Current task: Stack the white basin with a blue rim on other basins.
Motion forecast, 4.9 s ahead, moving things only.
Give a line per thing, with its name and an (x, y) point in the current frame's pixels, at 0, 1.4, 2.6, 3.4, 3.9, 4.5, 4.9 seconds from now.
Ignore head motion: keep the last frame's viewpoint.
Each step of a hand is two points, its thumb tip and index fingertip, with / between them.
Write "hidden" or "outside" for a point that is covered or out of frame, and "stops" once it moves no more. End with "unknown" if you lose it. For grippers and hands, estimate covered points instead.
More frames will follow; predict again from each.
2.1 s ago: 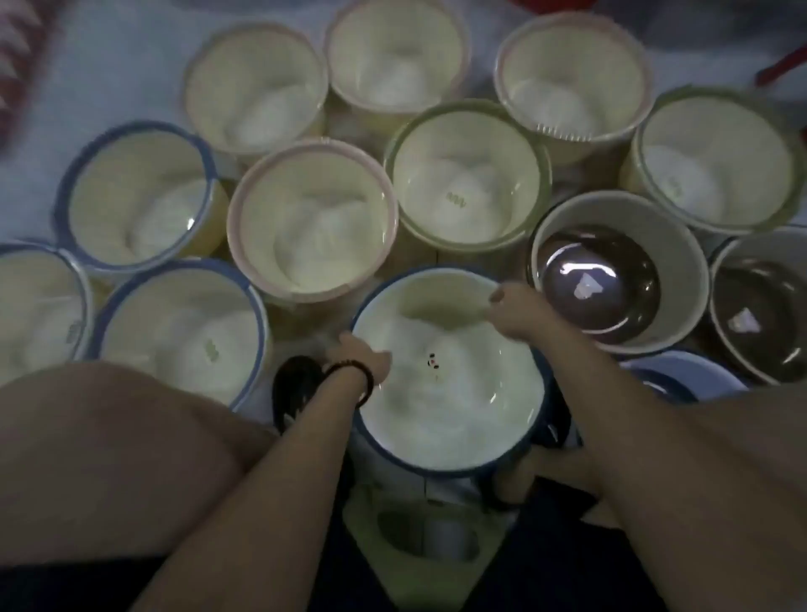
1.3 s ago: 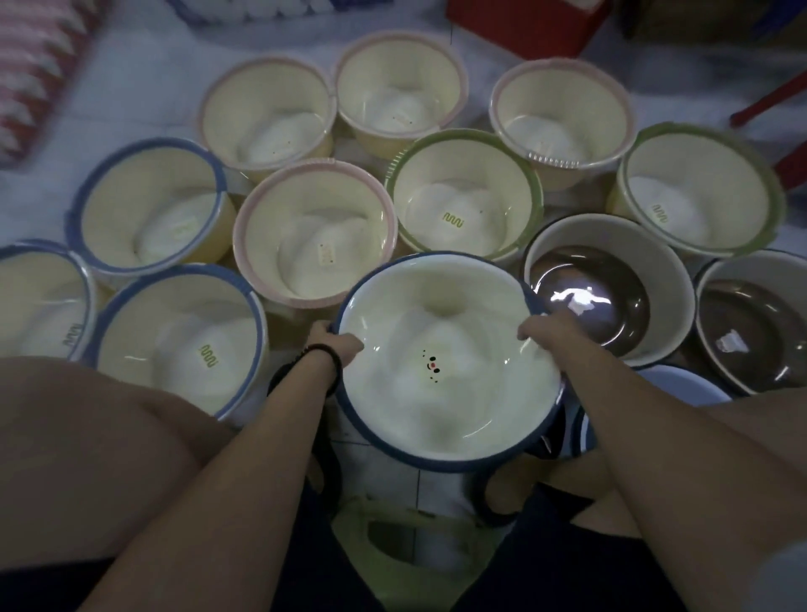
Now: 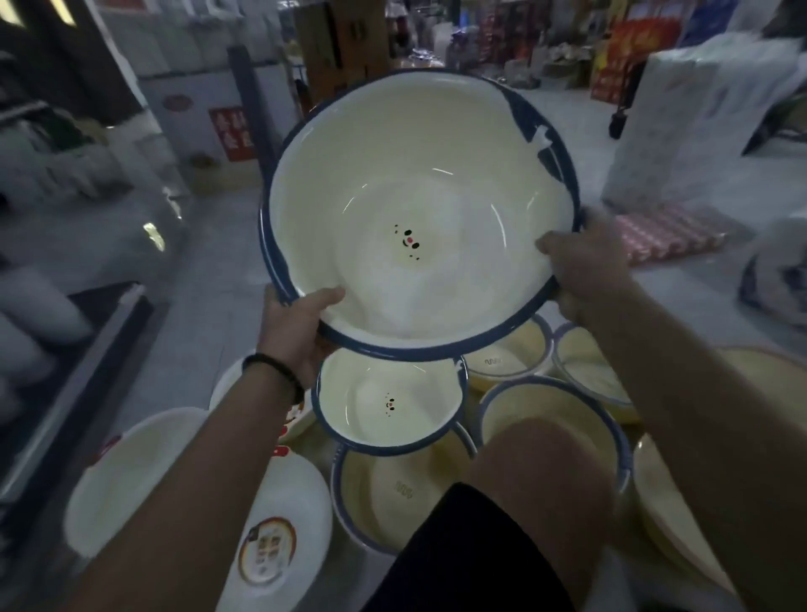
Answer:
white basin with blue rim: (420, 217) (384, 384) (345, 315) outside outside outside outside
white basin with blue rim: (388, 401) hidden (368, 391) hidden hidden outside hidden
left hand: (346, 294)/(314, 273) (351, 431)/(330, 427) (287, 388)/(274, 385) outside outside outside outside
right hand: (537, 242)/(545, 214) (456, 383)/(454, 382) (418, 316)/(430, 298) outside outside outside outside

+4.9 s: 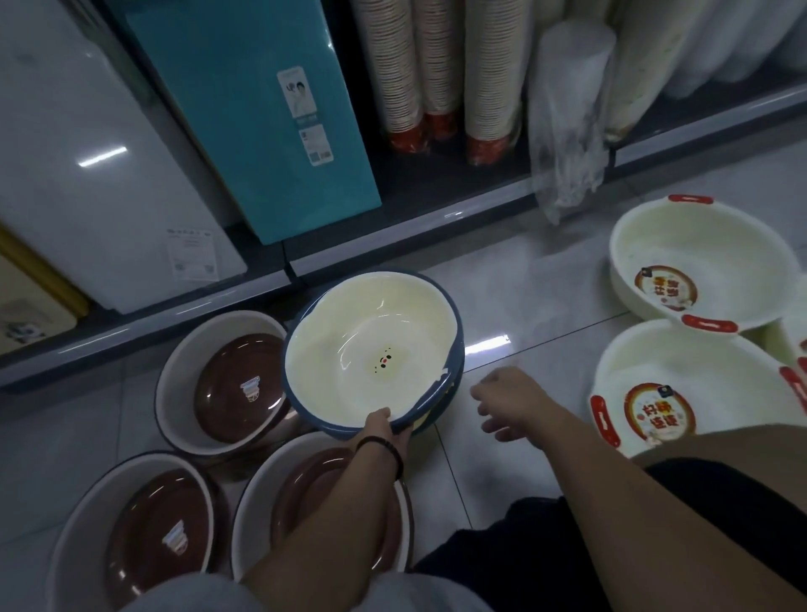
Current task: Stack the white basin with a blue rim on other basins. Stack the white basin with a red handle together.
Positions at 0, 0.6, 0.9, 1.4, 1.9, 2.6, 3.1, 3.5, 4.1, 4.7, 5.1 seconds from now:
white basin with blue rim: (373, 352) (384, 356) (385, 353) (455, 304) stops
white basin with red handles: (691, 385) (691, 385) (691, 385) (691, 385) (691, 385) (674, 416) (664, 425) stops
white basin with red handles: (702, 266) (702, 266) (702, 266) (702, 266) (702, 266) (702, 266) (702, 266) (712, 250) outside (748, 401) (681, 417)
left hand: (395, 412)/(380, 421) (422, 419)/(428, 440) (434, 419)/(438, 442) (759, 292)/(773, 314) outside (629, 422)/(590, 387) (685, 301)/(693, 326) (690, 268)/(672, 267) (760, 247)/(740, 239) (681, 419)/(653, 386) (630, 429)/(606, 405)
right hand: (480, 392)/(478, 398) (488, 394)/(496, 411) (613, 311)/(609, 318) outside outside (766, 504)/(764, 517) (742, 380)/(724, 382) (737, 378)/(718, 382) outside outside outside

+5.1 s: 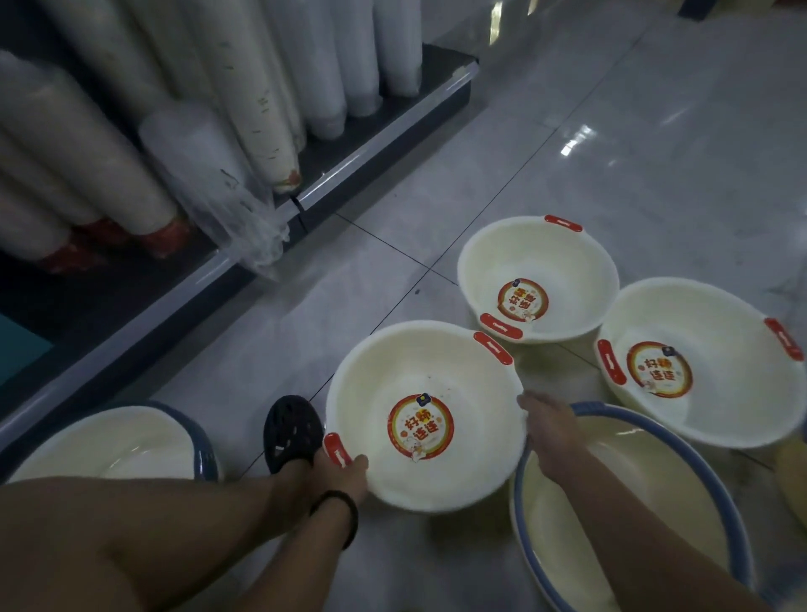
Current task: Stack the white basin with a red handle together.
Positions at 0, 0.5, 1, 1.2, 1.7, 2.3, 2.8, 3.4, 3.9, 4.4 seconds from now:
white basin with red handles: (425, 414) (422, 412) (408, 406) (415, 394) stops
white basin with red handles: (537, 279) (537, 279) (537, 279) (537, 279) (526, 250) (467, 291) (405, 384) (404, 403) (405, 401) (404, 397)
left hand: (364, 464)/(344, 449) (362, 469)/(324, 429) (343, 397)/(300, 387) (402, 348)/(378, 330) (482, 297)/(461, 312) (381, 337)/(366, 314) (316, 412)/(281, 388) (330, 432)/(317, 418) (324, 419)/(307, 395) (334, 405)/(310, 399)
right hand: (517, 404)/(512, 403) (491, 370)/(495, 363) (517, 353)/(517, 363) (555, 323)/(557, 339) (546, 308)/(541, 306) (563, 346)/(593, 340) (491, 403)/(514, 368) (477, 401)/(494, 387) (480, 374)/(490, 369) (491, 363)/(492, 375)

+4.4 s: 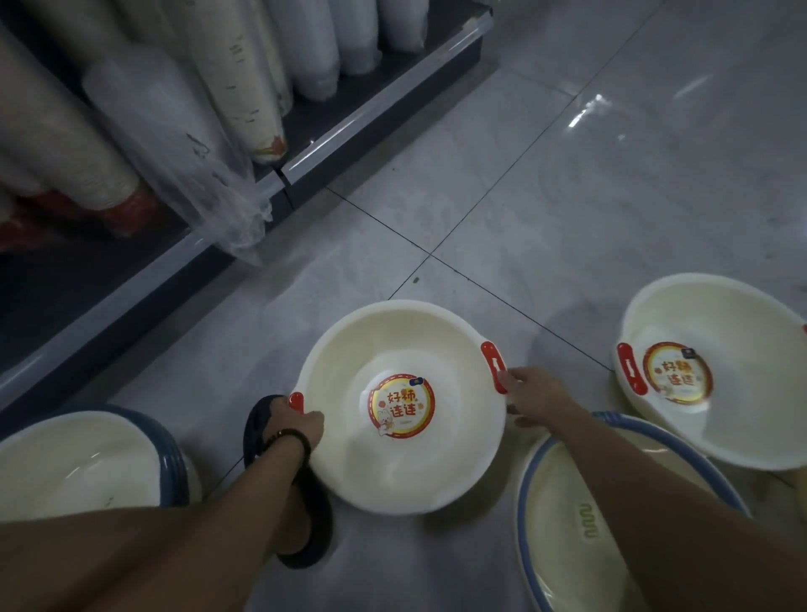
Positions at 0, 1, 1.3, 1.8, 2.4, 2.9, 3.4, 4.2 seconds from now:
white basin with red handles: (400, 406) (416, 391) (416, 391) (416, 391) hidden hidden hidden hidden
white basin with red handles: (715, 371) (713, 369) (714, 365) (577, 303) (402, 412) (400, 410) (399, 406) (376, 347)
left hand: (320, 415)/(293, 406) (669, 386)/(630, 378) (684, 376)/(660, 370) (476, 323)/(472, 319) (323, 465)/(289, 428) (325, 459)/(301, 443) (315, 434)/(285, 403) (318, 403)/(317, 386)
right hand: (500, 373)/(499, 384) (766, 473)/(765, 470) (755, 440)/(757, 451) (730, 329)/(751, 313) (498, 415)/(514, 399) (485, 408)/(497, 394) (488, 387)/(503, 374) (442, 391)/(452, 376)

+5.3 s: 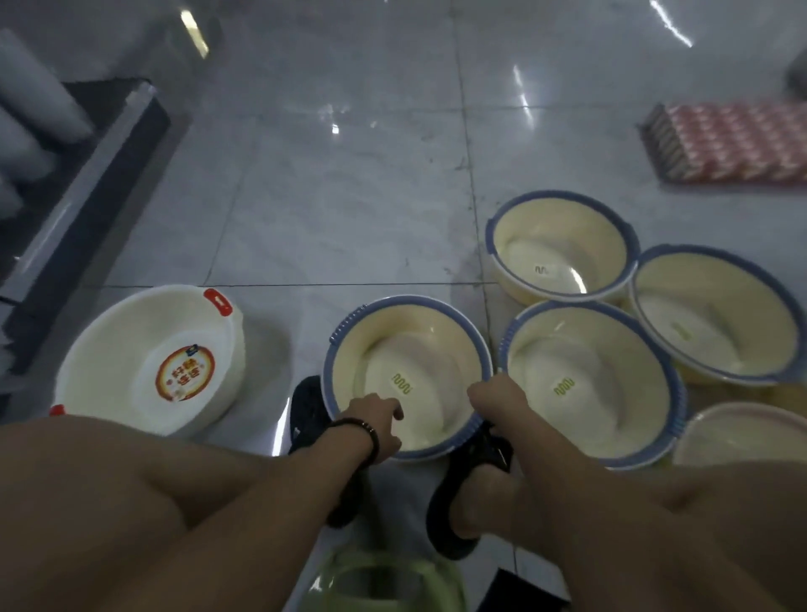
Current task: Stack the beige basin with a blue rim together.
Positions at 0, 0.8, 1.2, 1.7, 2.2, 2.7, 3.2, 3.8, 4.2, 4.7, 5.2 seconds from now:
beige basin with blue rim: (407, 376) (397, 355) (403, 359) (389, 418) stops
beige basin with blue rim: (591, 384) (591, 384) (584, 391) (593, 383) (459, 318) (413, 344) (410, 371) (417, 360) stops
beige basin with blue rim: (561, 247) (561, 247) (561, 247) (561, 247) (561, 247) (561, 247) (561, 247) (561, 247) (555, 242) (553, 197) (442, 246)
left hand: (397, 439)/(397, 414) (432, 434)/(450, 404) (467, 431)/(471, 398) (479, 377)/(478, 390) (369, 348)/(360, 333) (333, 326)/(321, 304) (332, 353)/(330, 342) (353, 333)/(335, 318) (448, 289)/(448, 288) (447, 231)/(438, 244) (361, 272)/(359, 262)
right hand: (478, 390)/(487, 393) (545, 424)/(546, 427) (582, 438)/(592, 459) (636, 431)/(638, 419) (506, 398)/(507, 400) (490, 355)/(502, 350) (483, 393)/(481, 394) (514, 331)/(519, 338) (560, 278)/(560, 292) (562, 252)/(574, 252) (495, 306)/(509, 310)

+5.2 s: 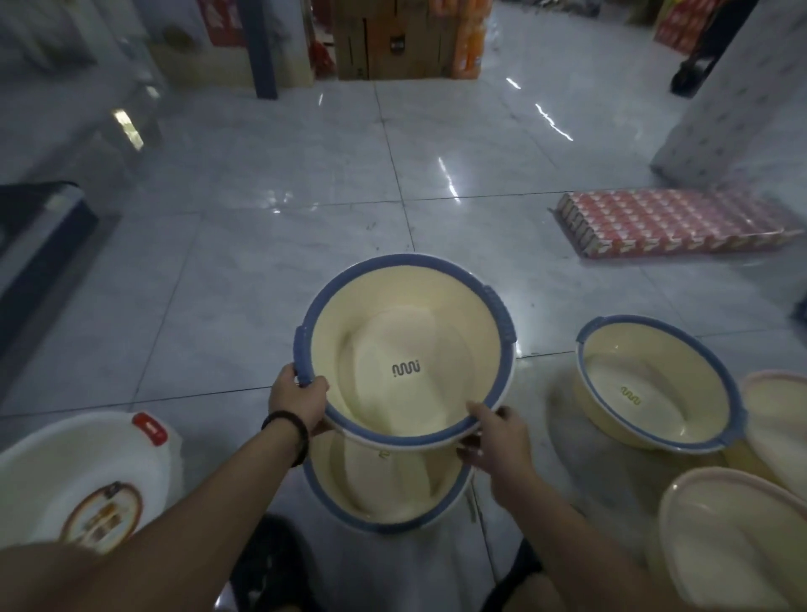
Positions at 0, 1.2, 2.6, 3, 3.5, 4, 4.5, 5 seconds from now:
beige basin with blue rim: (405, 351) (391, 433) (421, 426) (421, 426) (421, 426) hidden hidden hidden
beige basin with blue rim: (658, 384) (658, 384) (651, 382) (548, 346) (404, 417) (401, 436) (446, 428) (523, 441)
left hand: (322, 387)/(319, 376) (319, 446)/(314, 427) (569, 401)/(570, 400) (483, 322)/(455, 336) (305, 423)/(299, 407) (314, 438)/(312, 424) (367, 427)/(362, 410) (552, 459)/(540, 416)
right hand: (465, 409)/(479, 410) (470, 451)/(463, 434) (665, 412)/(658, 425) (595, 405)/(589, 401) (491, 429)/(511, 414) (474, 450)/(472, 450) (502, 454)/(510, 456) (704, 567)/(713, 562)

